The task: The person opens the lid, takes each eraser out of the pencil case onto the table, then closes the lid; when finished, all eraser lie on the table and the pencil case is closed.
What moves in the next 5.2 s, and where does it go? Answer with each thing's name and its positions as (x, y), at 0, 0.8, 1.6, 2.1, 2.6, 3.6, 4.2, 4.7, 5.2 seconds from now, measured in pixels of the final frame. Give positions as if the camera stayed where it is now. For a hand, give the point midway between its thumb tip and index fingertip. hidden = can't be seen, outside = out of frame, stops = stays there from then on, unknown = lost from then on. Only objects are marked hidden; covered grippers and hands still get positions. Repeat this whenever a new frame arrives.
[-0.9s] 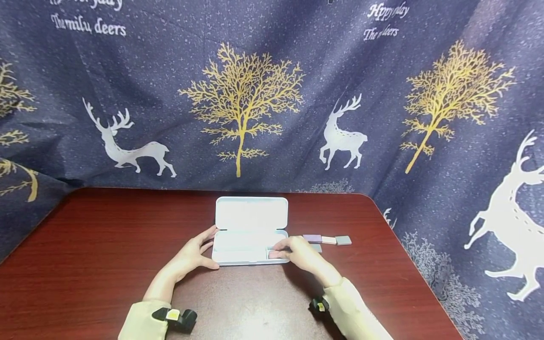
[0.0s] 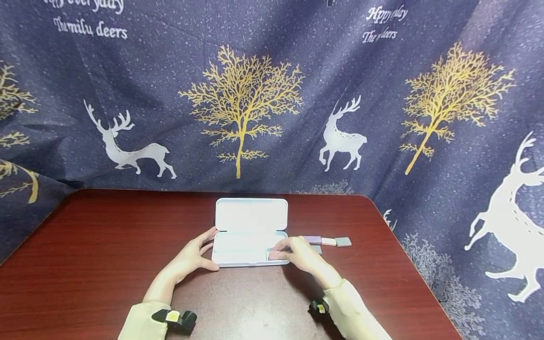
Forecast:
pink eraser: (277, 255) (324, 243) (329, 251) (329, 250) (329, 249) (328, 250) (328, 250) (328, 250) hidden
right hand: (273, 254) (321, 245) (329, 252) (328, 250) (330, 248) (329, 245) (320, 232) (298, 210) (285, 207)

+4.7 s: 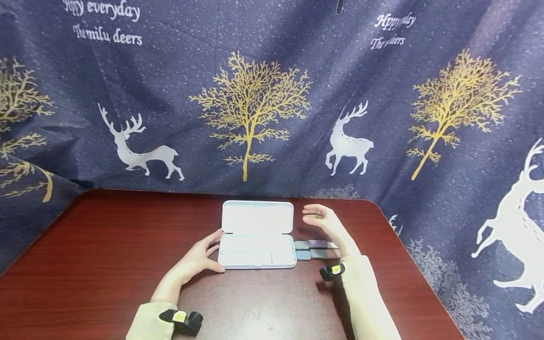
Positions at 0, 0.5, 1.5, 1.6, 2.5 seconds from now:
light blue pencil case with hinged lid: (258, 234) (257, 234) (257, 247) stops
right hand: (304, 214) (291, 211) (294, 230) (294, 232) (291, 242)

